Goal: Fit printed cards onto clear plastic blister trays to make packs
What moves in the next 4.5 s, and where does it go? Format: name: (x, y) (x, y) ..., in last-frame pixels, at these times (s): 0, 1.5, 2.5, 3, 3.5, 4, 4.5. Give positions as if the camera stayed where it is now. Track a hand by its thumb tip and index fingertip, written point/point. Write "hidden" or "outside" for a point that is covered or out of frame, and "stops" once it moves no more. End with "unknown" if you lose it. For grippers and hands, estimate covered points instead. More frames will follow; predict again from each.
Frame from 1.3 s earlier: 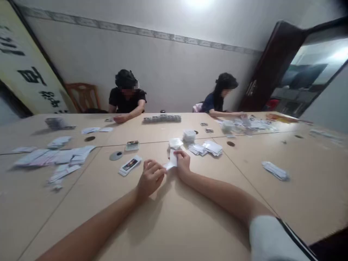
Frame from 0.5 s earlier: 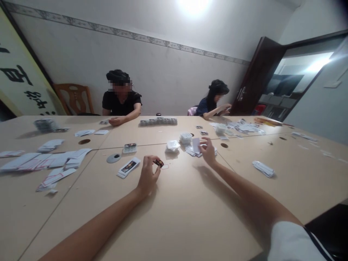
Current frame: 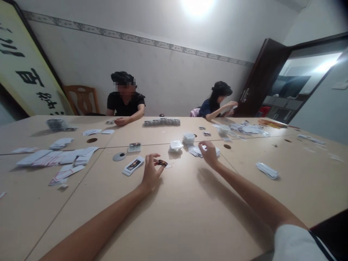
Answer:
small dark printed card: (162, 163) (161, 161) (159, 162) (162, 156) (179, 137) stops
left hand: (163, 163)/(160, 157) (157, 158)/(156, 157) (155, 158)/(154, 156) (156, 158)/(156, 157) (158, 163)/(161, 160) (158, 164)/(163, 164) (158, 165)/(164, 166)
right hand: (196, 145)/(197, 142) (164, 159)/(162, 155) (162, 157)/(160, 159) (163, 159)/(163, 155) (175, 152)/(180, 136) (180, 152)/(178, 137) (181, 152)/(180, 136)

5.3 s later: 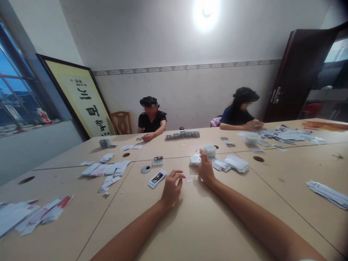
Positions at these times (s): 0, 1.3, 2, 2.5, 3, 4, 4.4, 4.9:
small dark printed card: (198, 152) (188, 158) (182, 163) (187, 158) (181, 168) (186, 163) (186, 164) (187, 159)
clear plastic blister tray: (195, 158) (184, 169) (179, 172) (184, 182) (186, 187) (182, 176) stops
left hand: (180, 178)/(186, 179) (183, 177)/(183, 174) (176, 171)/(176, 170) (181, 174)/(180, 171) (184, 176)/(183, 176) (182, 175)/(177, 170) (181, 175)/(176, 169) (186, 178)/(182, 169)
right hand: (203, 164)/(199, 149) (190, 170)/(191, 157) (188, 177)/(185, 164) (188, 173)/(188, 157) (185, 177)/(182, 165) (187, 172)/(187, 162) (187, 172)/(187, 163) (186, 175)/(187, 158)

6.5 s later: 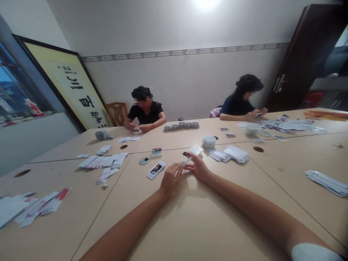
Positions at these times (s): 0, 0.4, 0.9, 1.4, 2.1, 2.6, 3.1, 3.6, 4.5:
small dark printed card: (186, 154) (185, 155) (186, 153) (190, 151) (189, 147) (180, 151) (185, 152) stops
left hand: (182, 168)/(186, 164) (181, 167)/(187, 165) (180, 166)/(185, 164) (179, 164)/(180, 167) (179, 164)/(178, 161) (183, 168)/(176, 162) (184, 172)/(177, 164) (184, 171)/(180, 160) (184, 172)/(182, 162)
right hand: (189, 153)/(187, 153) (189, 154)/(187, 154) (188, 157)/(188, 151) (187, 159)/(190, 149) (183, 169)/(190, 145) (181, 176)/(183, 151) (186, 163)/(187, 151) (186, 162)/(188, 150) (185, 168)/(186, 150)

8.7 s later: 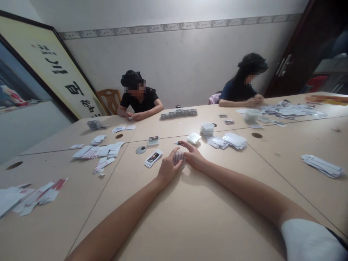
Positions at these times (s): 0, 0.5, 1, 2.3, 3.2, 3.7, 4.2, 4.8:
right hand: (183, 155)/(180, 142) (184, 156)/(180, 143) (183, 157)/(180, 143) (184, 156)/(179, 143) (183, 157)/(179, 143) (185, 155)/(180, 142) (184, 157)/(179, 143) (183, 149)/(182, 142)

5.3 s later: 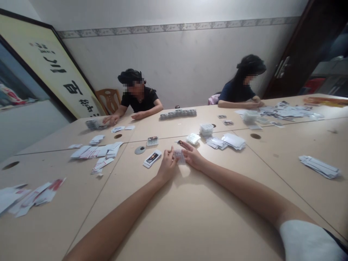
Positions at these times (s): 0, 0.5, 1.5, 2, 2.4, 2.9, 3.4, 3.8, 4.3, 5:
left hand: (178, 156)/(177, 146) (180, 155)/(178, 153) (178, 153)/(178, 156) (177, 153)/(177, 154) (178, 154)/(178, 154) (178, 153)/(178, 155) (178, 153)/(178, 156) (178, 153)/(176, 153) (178, 153)/(178, 156) (170, 149)/(171, 148)

